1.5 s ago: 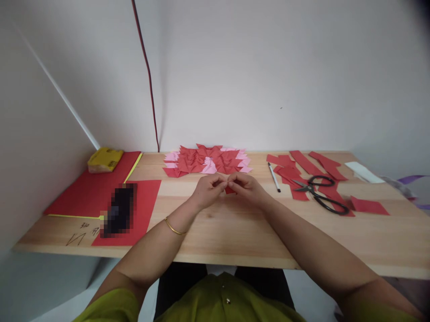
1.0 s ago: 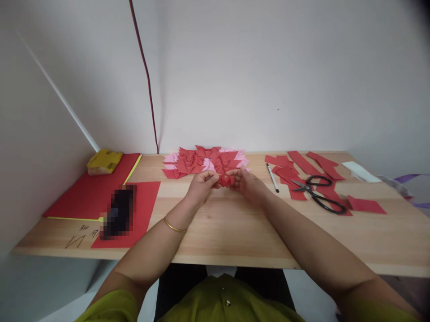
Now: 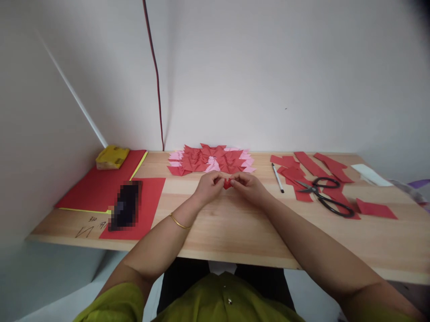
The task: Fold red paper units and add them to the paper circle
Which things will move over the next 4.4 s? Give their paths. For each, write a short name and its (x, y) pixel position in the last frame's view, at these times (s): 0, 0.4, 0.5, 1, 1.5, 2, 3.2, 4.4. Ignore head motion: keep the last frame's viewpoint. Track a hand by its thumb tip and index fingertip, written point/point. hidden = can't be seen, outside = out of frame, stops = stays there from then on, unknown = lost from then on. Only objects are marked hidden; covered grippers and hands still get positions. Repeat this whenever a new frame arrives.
left hand: (223, 180)/(227, 183) (225, 182)/(229, 184) (226, 182)/(229, 184) (227, 182)/(231, 182) (225, 180)/(229, 182) (229, 182)/(229, 185) (226, 174)/(228, 173) (228, 178)/(229, 184)

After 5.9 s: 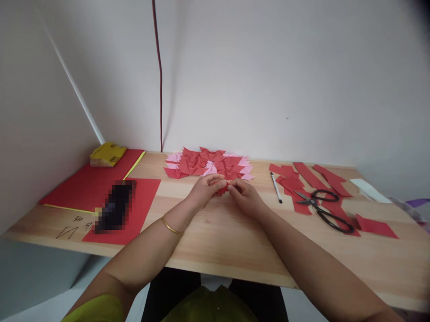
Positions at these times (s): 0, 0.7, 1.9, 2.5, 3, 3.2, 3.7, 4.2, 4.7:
left hand: (228, 183)/(226, 182) (228, 185)/(228, 183) (222, 190)/(227, 192) (218, 190)/(225, 193) (223, 189)/(227, 191) (224, 191)/(226, 195) (219, 181)/(219, 184) (226, 187)/(225, 191) (228, 186)/(226, 183)

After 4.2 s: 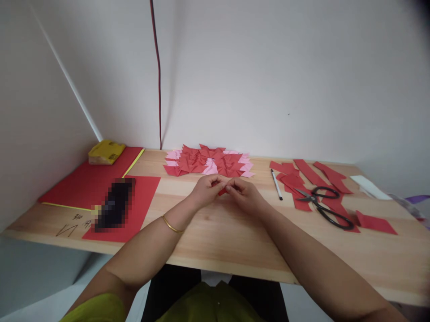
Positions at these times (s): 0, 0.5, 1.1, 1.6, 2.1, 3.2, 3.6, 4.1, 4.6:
red folded paper unit: (224, 189) (223, 181) (225, 181) (225, 182) (228, 181) (227, 179) (227, 178) (225, 181) (226, 178)
left hand: (227, 185)/(226, 188) (228, 183)/(227, 181) (228, 183)/(225, 183) (230, 184)/(226, 184) (229, 184)/(225, 185) (221, 177)/(218, 176) (216, 169)/(216, 171) (229, 184)/(227, 183) (223, 176)/(224, 178)
right hand: (227, 187)/(226, 192) (232, 180)/(232, 187) (226, 187)/(227, 182) (232, 180)/(232, 182) (240, 173)/(240, 177) (228, 184)/(226, 184) (229, 182)/(230, 185) (229, 183)/(230, 185) (233, 179)/(231, 181)

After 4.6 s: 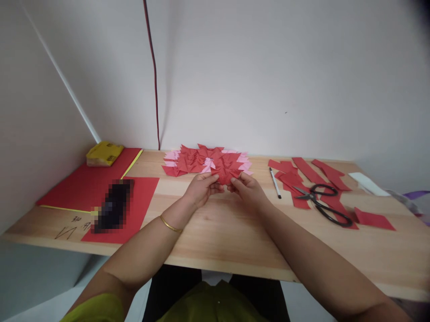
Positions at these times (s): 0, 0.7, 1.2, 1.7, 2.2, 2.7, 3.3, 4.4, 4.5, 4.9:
red folded paper unit: (224, 177) (223, 177) (221, 182) (222, 183) (222, 176) (216, 175) (219, 177) (219, 181) stops
white pen with black tip: (275, 182) (275, 182) (275, 182) (275, 182) (275, 182) (272, 174) (266, 177) (248, 200) (253, 198) (252, 200)
left hand: (221, 176)/(222, 178) (223, 180)/(217, 178) (225, 185)/(222, 181) (228, 187)/(226, 184) (221, 177)/(216, 177) (219, 176)/(212, 175) (222, 180)/(219, 177) (227, 182)/(225, 182) stops
right hand: (231, 178)/(230, 180) (231, 179)/(230, 180) (230, 183)/(228, 185) (227, 185)/(229, 188) (232, 180)/(233, 173) (270, 176)/(271, 174) (254, 170)/(255, 165) (234, 186)/(230, 180) (233, 185)/(230, 183) (232, 186)/(228, 185)

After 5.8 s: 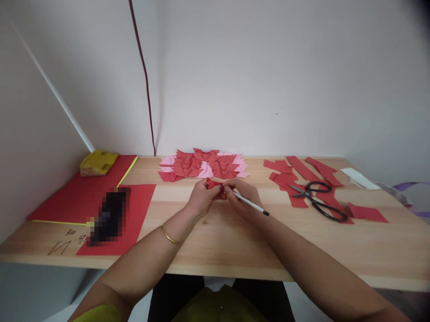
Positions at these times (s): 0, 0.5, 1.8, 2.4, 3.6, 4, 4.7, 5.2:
red folded paper unit: (216, 186) (216, 186) (216, 186) (216, 186) (211, 180) (222, 184) (222, 178) (222, 180)
white pen with black tip: (247, 200) (246, 200) (247, 199) (247, 199) (271, 190) (268, 178) stops
left hand: (225, 188)/(224, 184) (225, 188)/(224, 184) (224, 187)/(223, 185) (224, 187)/(222, 184) (216, 183)/(209, 183) (223, 187)/(222, 181) (210, 172)/(210, 176) (211, 174)/(206, 181)
right hand: (227, 189)/(223, 188) (227, 189)/(223, 188) (228, 188)/(225, 188) (227, 188)/(225, 188) (264, 167)/(260, 162) (225, 187)/(225, 185) (235, 176)/(233, 182) (234, 177)/(239, 183)

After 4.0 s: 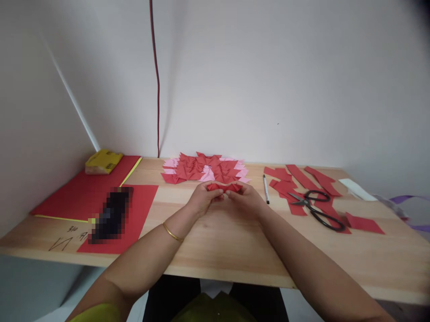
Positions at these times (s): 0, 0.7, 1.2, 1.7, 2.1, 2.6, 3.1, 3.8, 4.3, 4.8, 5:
red folded paper unit: (224, 188) (224, 182) (224, 184) (227, 185) (223, 181) (227, 191) (227, 176) (203, 157) (203, 157) (207, 158) (207, 158)
left hand: (225, 191)/(223, 185) (213, 176)/(212, 179) (214, 178)/(208, 184) (213, 178)/(211, 186) (210, 176)/(208, 184) (217, 182)/(216, 190) (221, 189)/(218, 197) stops
right hand: (227, 191)/(227, 190) (236, 180)/(234, 187) (236, 182)/(240, 188) (243, 182)/(244, 190) (250, 176)/(249, 182) (234, 189)/(231, 192) (236, 175)/(234, 178) (212, 159)/(212, 163) (211, 159)/(210, 161) (230, 189)/(228, 190) (240, 200)/(238, 200)

